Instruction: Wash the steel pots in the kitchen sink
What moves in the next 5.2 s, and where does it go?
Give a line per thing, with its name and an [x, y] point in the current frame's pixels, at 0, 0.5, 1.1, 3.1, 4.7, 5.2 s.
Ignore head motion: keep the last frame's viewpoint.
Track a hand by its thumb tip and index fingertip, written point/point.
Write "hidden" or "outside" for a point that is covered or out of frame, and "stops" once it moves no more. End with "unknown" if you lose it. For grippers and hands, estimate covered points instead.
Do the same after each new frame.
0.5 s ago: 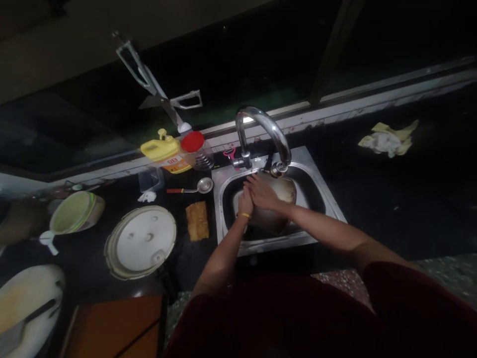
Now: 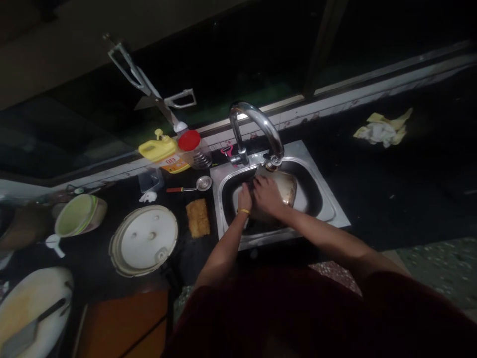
steel wool scrubber: [259, 174] [260, 177] [262, 180] hidden [256, 182] [262, 189]

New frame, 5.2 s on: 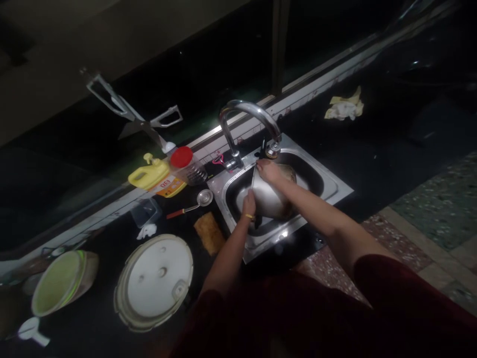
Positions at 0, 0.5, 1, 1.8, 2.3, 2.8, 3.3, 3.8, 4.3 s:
steel pressure cooker pot: [273, 192] [280, 189] [280, 184] [278, 185] [280, 182] [279, 184] [279, 187] [279, 186] [277, 183]
steel wool scrubber: [266, 184] [275, 188] [283, 193] [279, 196] [276, 198] hidden hidden hidden hidden
left hand: [250, 189]/[256, 200] [258, 184]/[265, 196] [260, 187]/[263, 199] stops
right hand: [259, 169]/[256, 166] [263, 179]/[262, 170] [283, 190]/[282, 176] [284, 185]/[282, 173] [278, 189]/[276, 176] [288, 180]/[287, 170] [294, 163]/[291, 160] [287, 159]/[281, 159] [288, 161]/[279, 162]

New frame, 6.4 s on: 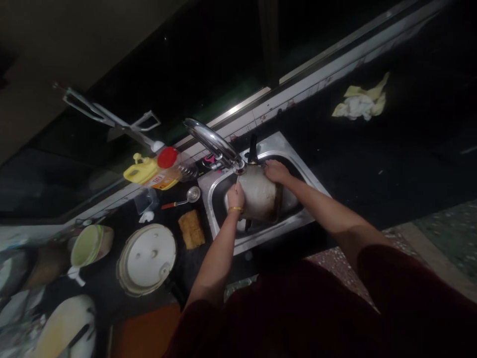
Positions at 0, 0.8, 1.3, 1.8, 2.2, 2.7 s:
right hand: [268, 173]/[267, 169] [265, 172]/[267, 165] [272, 178]/[275, 170] [271, 191]/[275, 178] [270, 178]/[268, 171] [265, 176]/[266, 170]

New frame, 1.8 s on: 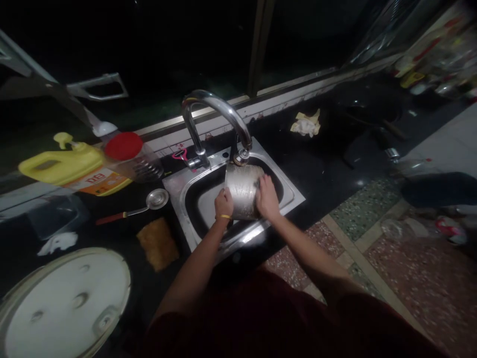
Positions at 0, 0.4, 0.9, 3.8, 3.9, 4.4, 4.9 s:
steel pressure cooker pot: [244, 192] [244, 191] [244, 191] [253, 184] [251, 182] [263, 180] [276, 193]
steel wool scrubber: hidden hidden hidden [257, 165] [257, 163] [257, 186] [263, 178]
right hand: [257, 187]/[258, 175] [255, 175]/[250, 170] [251, 173]/[248, 169] [258, 168]/[256, 158] [258, 167]/[255, 158] [260, 193]/[255, 176] [269, 188]/[262, 168]

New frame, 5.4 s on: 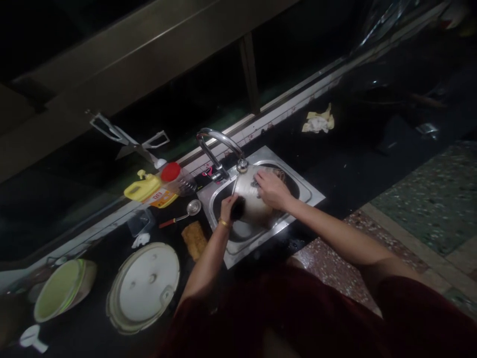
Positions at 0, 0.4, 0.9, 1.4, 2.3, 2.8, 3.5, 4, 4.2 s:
steel pressure cooker pot: [259, 196] [256, 203] [253, 212] [248, 211] [245, 206] [247, 213] [244, 211] stops
steel wool scrubber: [256, 185] [250, 195] [245, 206] [239, 212] [226, 199] [224, 205] hidden hidden hidden
left hand: [237, 193]/[237, 203] [237, 197]/[235, 207] [240, 199]/[235, 209] [230, 201]/[232, 212] [224, 203]/[220, 198] [224, 209]/[221, 206] [218, 203]/[218, 203] [221, 208]/[222, 206] [222, 210]/[223, 208]
right hand: [258, 192]/[252, 179] [249, 187]/[245, 175] [243, 211]/[238, 207] [237, 219]/[235, 214] [230, 189]/[234, 188] [233, 192]/[236, 192] stops

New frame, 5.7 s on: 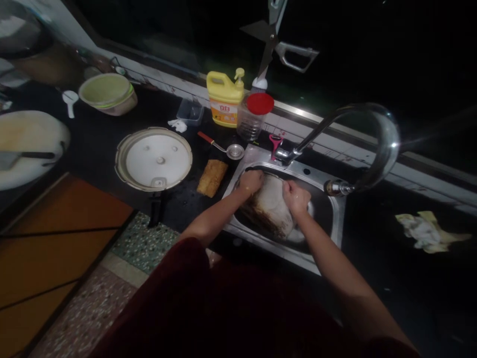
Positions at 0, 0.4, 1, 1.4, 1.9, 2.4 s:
steel wool scrubber: hidden [249, 183] [247, 181] [248, 180] [254, 189] [261, 192]
left hand: [260, 179]/[260, 179] [248, 188]/[251, 187] [250, 185]/[254, 184] [252, 184]/[256, 184] [255, 187]/[258, 187] [260, 188]/[264, 186]

